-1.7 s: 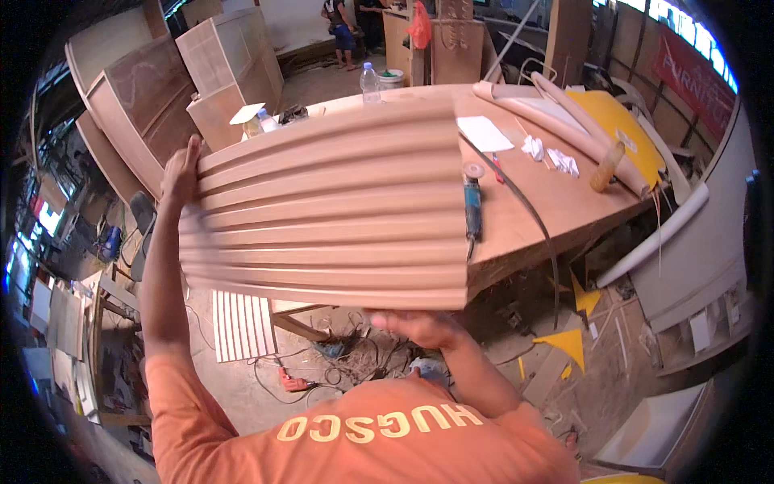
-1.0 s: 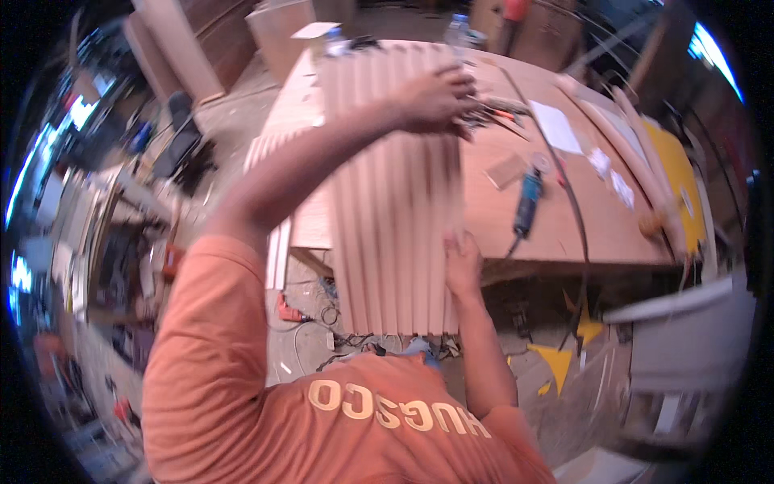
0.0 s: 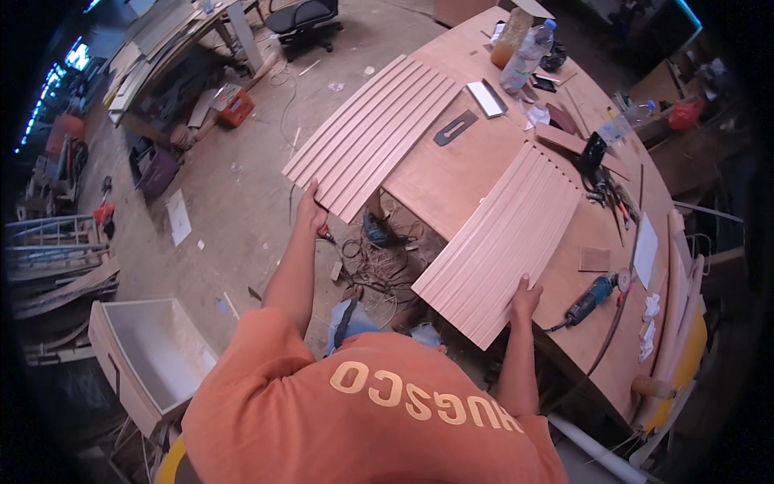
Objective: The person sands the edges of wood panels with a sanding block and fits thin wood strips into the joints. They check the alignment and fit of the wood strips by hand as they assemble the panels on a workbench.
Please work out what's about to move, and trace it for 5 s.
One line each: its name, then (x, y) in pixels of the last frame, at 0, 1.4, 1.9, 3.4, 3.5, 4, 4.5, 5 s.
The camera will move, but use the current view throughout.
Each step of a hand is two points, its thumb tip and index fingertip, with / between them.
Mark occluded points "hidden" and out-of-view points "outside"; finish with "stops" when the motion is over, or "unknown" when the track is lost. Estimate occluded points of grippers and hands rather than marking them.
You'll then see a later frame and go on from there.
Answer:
fluted wood panel: (369, 133) (272, 91) (350, 127) (399, 153) (404, 154) (410, 149) stops
slotted metal plane blade: (456, 127) (456, 127) (456, 126) (566, 253) stops
long wood veneer strip: (629, 272) (629, 272) (629, 272) (629, 272) (629, 272) (629, 272) (624, 328) (641, 433)
left hand: (315, 178)/(323, 175) (126, 42)/(137, 21) (294, 130)/(308, 149) (361, 124)/(349, 140) (373, 121)/(363, 140) (364, 117)/(351, 110) (330, 341)/(329, 327) (553, 423)/(567, 398)
right hand: (525, 274)/(534, 285) (340, 165)/(362, 166) (439, 144)/(444, 156) (468, 390)/(472, 391) (460, 402)/(463, 402) (446, 420)/(450, 419) (590, 358)/(601, 361) (598, 440)/(610, 438)

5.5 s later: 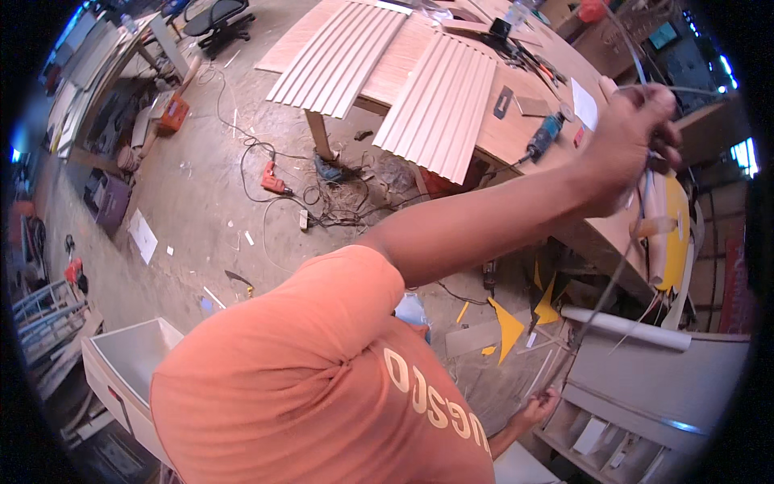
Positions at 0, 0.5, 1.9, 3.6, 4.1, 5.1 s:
long wood veneer strip: (629, 248) (406, 220) (502, 209) (648, 298) (649, 239) (463, 146)
left hand: (662, 89)/(661, 101) (344, 134)/(359, 146) (380, 136)/(374, 137) (539, 306)/(533, 308) (567, 167)/(578, 139) (376, 130)/(368, 129)
right hand: (532, 397)/(543, 392) (517, 327)/(522, 309) (612, 307)/(607, 314) (717, 286)/(717, 277) (647, 285)/(648, 276) (506, 184)/(507, 190)

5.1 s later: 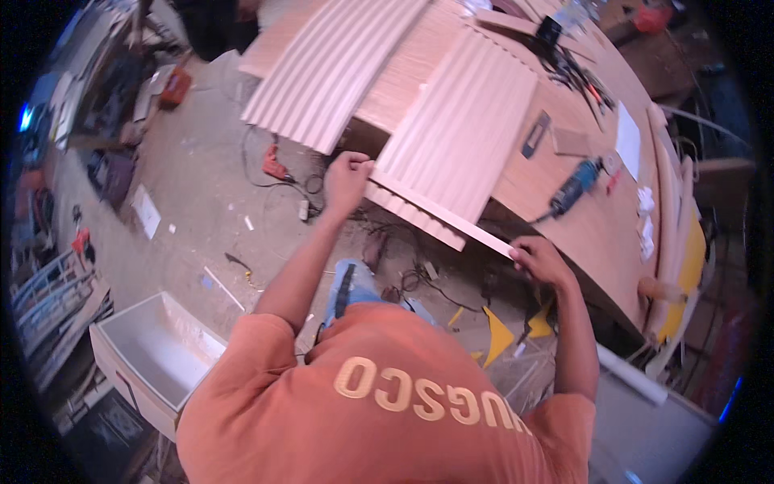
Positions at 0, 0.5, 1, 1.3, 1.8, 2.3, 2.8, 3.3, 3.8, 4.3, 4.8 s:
long wood veneer strip: (466, 226) (444, 218) (443, 218) (483, 245) (581, 316) (487, 237) (345, 142) (445, 207) (348, 151) (468, 226) (598, 300)
short wood veneer strip: hidden hidden hidden (418, 203) (466, 120) stops
short wood veneer strip: hidden hidden hidden hidden hidden hidden hidden hidden hidden (308, 134) (303, 110)
left hand: (370, 165)/(361, 159) (368, 170)/(363, 170) (368, 170)/(364, 170) (366, 167)/(362, 168) (417, 90)/(403, 83) (485, 215)/(491, 203) (257, 111)/(258, 107) (258, 110)/(258, 110) (258, 106)/(258, 109) (260, 108)/(259, 110) (242, 87)/(250, 85)
right hand: (514, 252)/(513, 257) (477, 236)/(474, 240) (477, 236)/(476, 245) (491, 252)/(494, 261) (585, 254)/(577, 263) (498, 188)/(490, 189) (359, 146)/(364, 145) (345, 150)/(353, 154) (354, 153)/(356, 159) (362, 155)/(367, 156) (636, 236)/(631, 233)

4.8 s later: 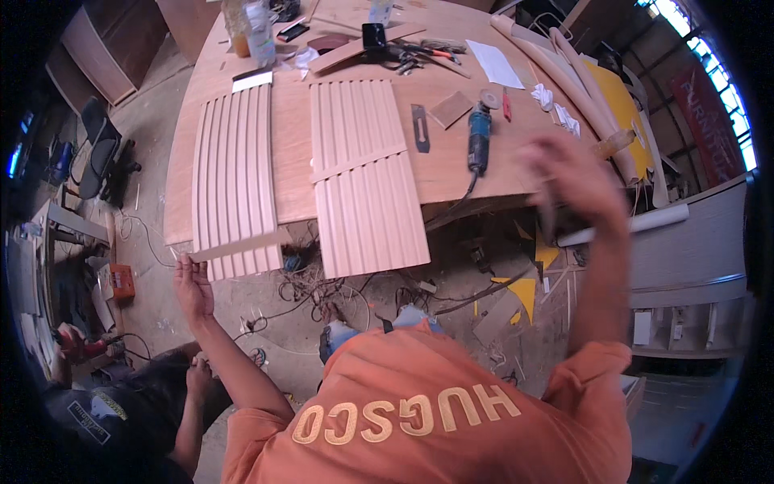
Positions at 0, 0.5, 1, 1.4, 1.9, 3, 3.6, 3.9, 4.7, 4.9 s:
long wood veneer strip: (547, 218) (516, 132) (495, 90) (484, 70) hidden hidden hidden hidden hidden hidden
short wood veneer strip: (239, 246) (342, 249) (394, 244) (391, 242) (484, 211) (397, 258) (372, 266) (361, 268) (369, 288) (360, 258)
left hand: (183, 259)/(187, 253) (297, 231)/(306, 227) (326, 269)/(333, 259) (326, 278)/(331, 273) (438, 272)/(443, 271) (329, 256)/(327, 254) (330, 260)/(319, 256) (365, 283)/(362, 275) (345, 290)/(344, 289) (344, 284)/(341, 283)

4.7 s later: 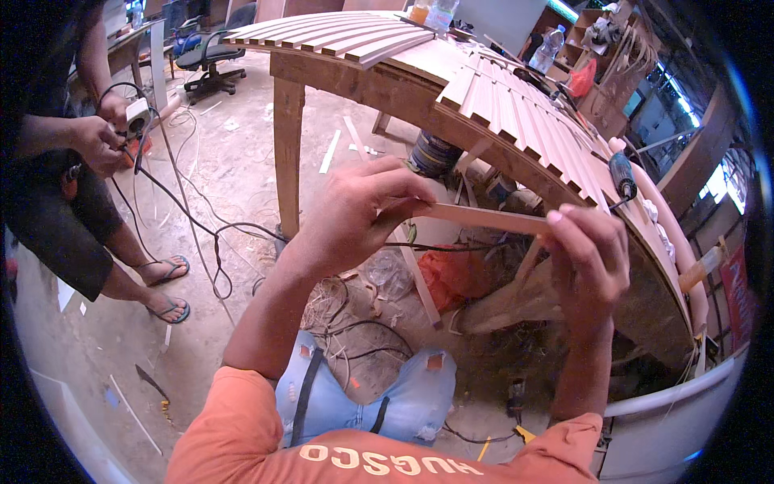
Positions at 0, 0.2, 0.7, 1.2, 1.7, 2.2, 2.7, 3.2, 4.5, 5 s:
short wood veneer strip: (486, 218) (501, 144) (507, 145) (488, 144) (493, 138) (554, 233) (496, 199) (504, 140) (500, 138) (508, 143)
left hand: (422, 212)/(426, 200) (419, 210)/(418, 200) (425, 184)/(414, 160) (426, 121)/(444, 84) (433, 132)/(427, 83) (488, 211)/(487, 209) (450, 169)/(449, 142) (443, 122)/(443, 85) (434, 120)/(441, 86) (437, 114)/(448, 95)
right hand: (548, 237)/(555, 217) (557, 219)/(618, 178) (540, 201)/(536, 174) (536, 196)/(534, 165) (539, 187)/(551, 158) (592, 239)/(586, 230) (540, 252)/(558, 224) (566, 203)/(572, 175) stops

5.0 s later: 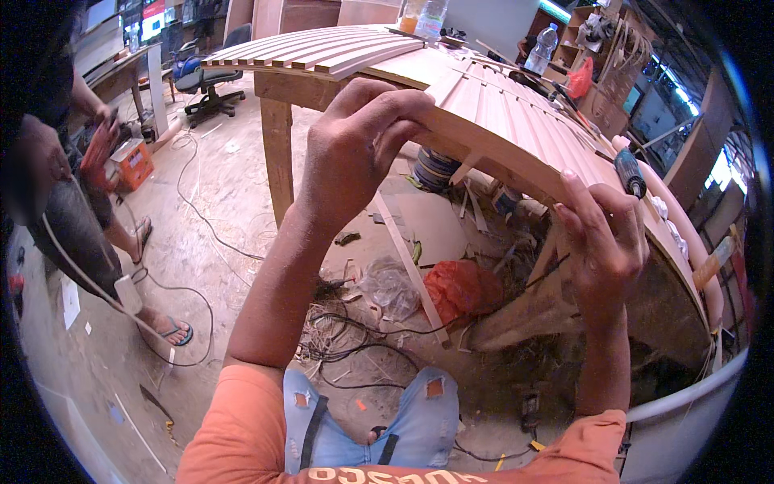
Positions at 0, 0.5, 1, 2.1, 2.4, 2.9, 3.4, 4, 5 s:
short wood veneer strip: (498, 148) (527, 169) (530, 170) (537, 173) (536, 172) (533, 169) (514, 159) (536, 172) (532, 201)
left hand: (416, 122)/(425, 99) (403, 123)/(414, 97) (400, 121)/(412, 94) (451, 140)/(474, 119) (504, 175)/(528, 153) (498, 174)/(509, 130) (404, 110)/(395, 108) (466, 154)/(482, 121) (504, 245)/(514, 179)
right hand: (565, 209)/(572, 174) (596, 237)/(618, 224) (597, 231)/(619, 218) (595, 230)/(613, 205) (551, 199)/(563, 170) (552, 192)/(557, 162) (572, 201)/(597, 180) (595, 220)/(610, 206) (610, 186)/(604, 169)

